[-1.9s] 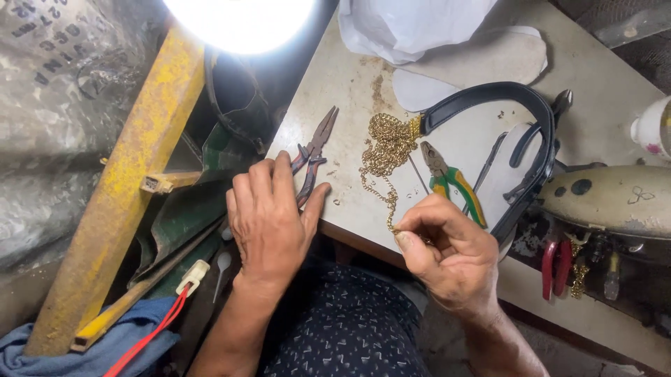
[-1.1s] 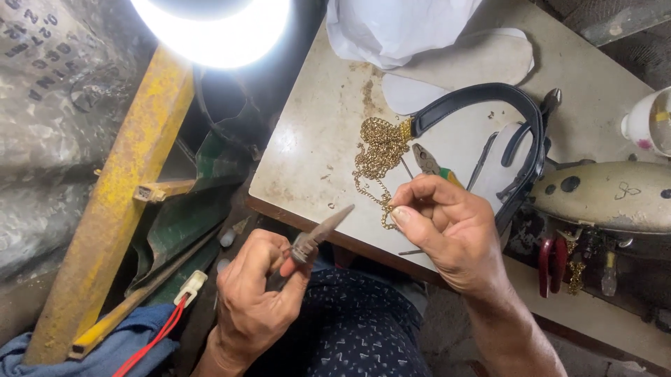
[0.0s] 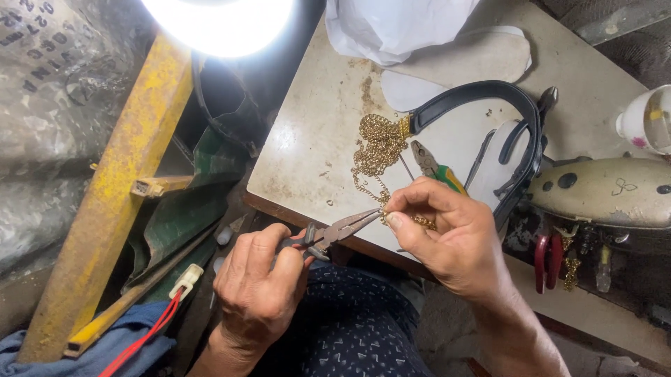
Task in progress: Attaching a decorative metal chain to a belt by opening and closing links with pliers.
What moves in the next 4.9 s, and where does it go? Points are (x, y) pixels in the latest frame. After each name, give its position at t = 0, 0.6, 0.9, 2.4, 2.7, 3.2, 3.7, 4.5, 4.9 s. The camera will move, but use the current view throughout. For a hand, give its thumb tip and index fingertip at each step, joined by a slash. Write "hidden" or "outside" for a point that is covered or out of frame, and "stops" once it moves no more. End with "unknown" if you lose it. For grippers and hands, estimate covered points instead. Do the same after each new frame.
needle-nose pliers: (322, 239) (311, 236) (316, 242) (320, 244) (322, 239) (324, 242) (323, 248) (321, 263) (317, 278)
left hand: (313, 260)/(290, 261) (299, 255)/(278, 271) (303, 256)/(284, 266) (313, 264)/(285, 287) (318, 261)/(286, 282) (317, 258)/(292, 283) (316, 273)/(287, 296) (302, 278)/(293, 297) (312, 292)/(296, 311)
right hand: (392, 218)/(390, 215) (399, 213)/(393, 203) (400, 214)/(393, 209) (383, 216)/(384, 204) (384, 215)/(382, 208) (380, 211)/(382, 206) (385, 218)/(391, 215) (396, 226)/(387, 223) (388, 243)/(380, 237)

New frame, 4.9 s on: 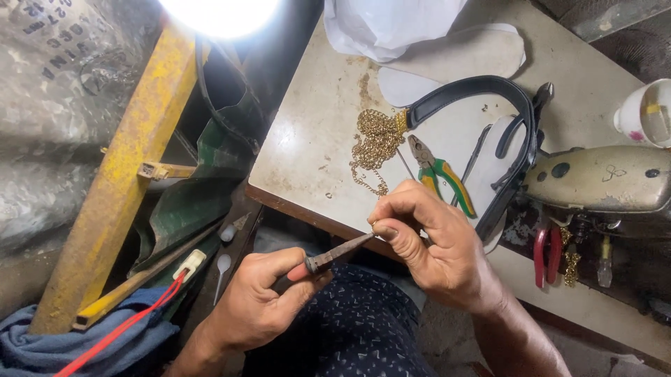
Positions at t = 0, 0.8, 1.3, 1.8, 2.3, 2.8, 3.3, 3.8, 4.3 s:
needle-nose pliers: (317, 263) (322, 258) (314, 233) (314, 234) (316, 242) (320, 238) (325, 240) (321, 238) (316, 250)
left hand: (311, 276)/(295, 294) (313, 269)/(281, 288) (295, 240)/(273, 276) (292, 229)/(269, 272) (300, 231)/(270, 284) (301, 228)/(279, 278) (307, 235)/(287, 284) (318, 257)/(289, 279) (299, 257)/(287, 279)
right hand: (383, 225)/(376, 221) (383, 227)/(379, 237) (400, 201)/(381, 195) (386, 205)/(372, 222) (388, 221)/(382, 233) (386, 223)/(376, 227) (382, 221)/(383, 207) (372, 211)/(370, 203) (405, 214)/(400, 206)

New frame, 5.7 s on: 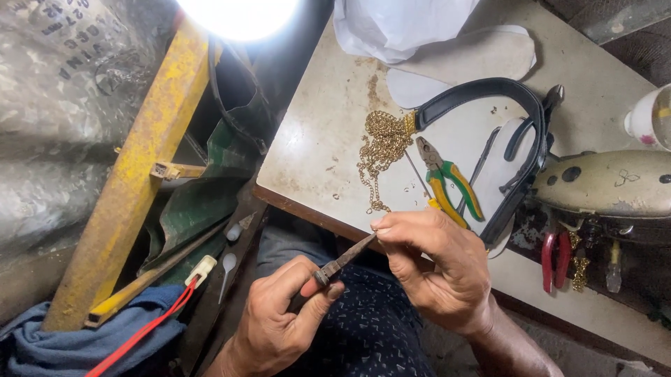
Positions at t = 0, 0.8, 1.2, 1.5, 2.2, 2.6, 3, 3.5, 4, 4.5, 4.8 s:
needle-nose pliers: (327, 272) (319, 271) (321, 273) (327, 276) (331, 277) (334, 281) (337, 274) (332, 257) (331, 255) (329, 258) (330, 264)
left hand: (336, 284)/(305, 306) (333, 283)/(296, 307) (336, 285)/(300, 308) (343, 290)/(296, 315) (347, 289)/(302, 314) (346, 295)/(321, 325) (349, 288)/(324, 306) (326, 278)/(302, 285) (325, 275)/(301, 284) (327, 274)/(301, 294) (335, 279)/(305, 298)
right hand: (386, 241)/(384, 233) (379, 236)/(375, 224) (375, 230)/(376, 222) (379, 236)/(383, 227) (383, 237)/(390, 227) (387, 246)/(385, 233) (396, 237)/(399, 229) (402, 236)/(406, 225) (401, 233)/(405, 226) (393, 230)/(392, 221) (390, 226)/(384, 213)

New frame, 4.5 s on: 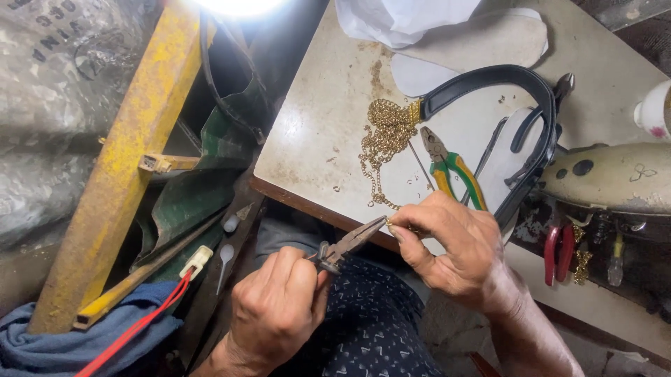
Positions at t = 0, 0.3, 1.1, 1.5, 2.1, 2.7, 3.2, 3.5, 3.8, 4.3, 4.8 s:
needle-nose pliers: (330, 256) (331, 260) (321, 228) (322, 219) (330, 227) (337, 237) (335, 252) (336, 251) (338, 261) (338, 251) (322, 227)
thin dark-handled awl: hidden hidden (432, 236) (435, 233) (435, 201) (440, 199) (431, 212) (428, 214) (427, 223) (439, 216) (453, 197)
left hand: (329, 273)/(301, 292) (336, 276)/(306, 295) (328, 243)/(297, 264) (330, 232)/(297, 257) (334, 240)/(310, 260) (332, 249)/(311, 267) (330, 267)/(311, 279) (329, 267)/(301, 281) (334, 279)/(310, 288) (346, 268)/(307, 283) (331, 241)/(301, 265)
right hand: (397, 227)/(397, 218) (395, 223)/(388, 209) (434, 240)/(435, 225) (441, 234)/(442, 229) (455, 207)/(441, 191) (467, 200)/(447, 186) (458, 209)/(436, 201) (459, 215)/(432, 204) (444, 224)/(426, 215) (455, 220)/(446, 214) (448, 161)/(456, 164)

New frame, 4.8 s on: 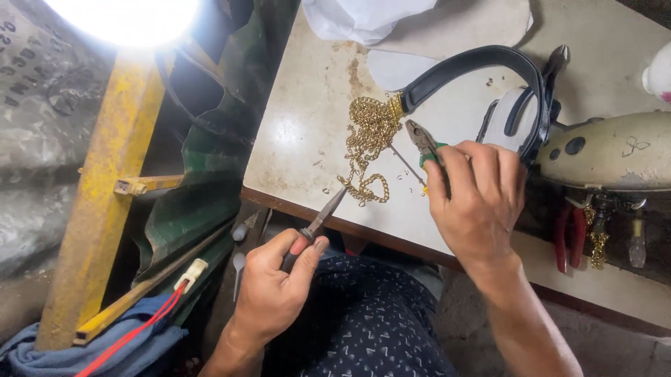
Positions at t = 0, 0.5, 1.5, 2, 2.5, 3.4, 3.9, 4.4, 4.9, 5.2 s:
needle-nose pliers: (311, 230) (327, 250) (330, 233) (318, 232) (313, 241) (322, 252) (326, 254) (326, 257) (325, 255) (318, 253)
thin dark-handled awl: (434, 188) (445, 168) stops
left hand: (321, 244)/(292, 269) (317, 260)/(297, 290) (330, 252)/(304, 256) (319, 249)/(297, 261) (307, 261)/(287, 261) (322, 270)/(286, 287) (319, 273)/(300, 288) (321, 274)/(302, 294) (325, 274)/(300, 298) (321, 268)/(307, 284)
right hand: (434, 153)/(442, 155) (376, 213)/(366, 199) (390, 203)/(393, 194) (372, 193)/(376, 188) (393, 207)/(389, 203) (393, 224)/(389, 213) (386, 220)/(380, 205) (388, 215)/(388, 207) (379, 223)/(383, 211) (385, 247)/(388, 232)

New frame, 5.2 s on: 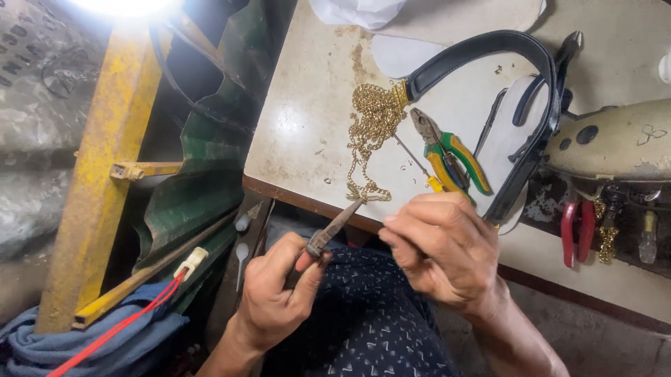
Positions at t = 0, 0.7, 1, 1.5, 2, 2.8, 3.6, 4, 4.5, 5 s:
needle-nose pliers: (318, 243) (309, 218) (315, 214) (312, 218) (312, 227) (313, 232) (318, 232) (327, 237) (323, 244) (321, 253)
yellow-handled screwdriver: (432, 180) (432, 180) (432, 180) (425, 170) (426, 228) (436, 227) (429, 236) (430, 242) (434, 237) (446, 236)
left hand: (321, 259)/(306, 274) (319, 231)/(293, 249) (323, 227)/(301, 245) (322, 229)/(299, 246) (326, 236)/(320, 243) (320, 237)/(318, 240) (325, 241)/(302, 263) (323, 246)/(315, 253) (312, 256)/(289, 272) (307, 262)/(281, 278)
right hand: (385, 238)/(388, 223) (456, 166)/(455, 158) (455, 168)/(453, 163) (430, 168)/(437, 176) (445, 244)/(438, 223) (460, 244)/(446, 221) (442, 249)/(435, 237) (440, 258)/(439, 242) (452, 252)/(448, 228) (481, 245)/(458, 228)

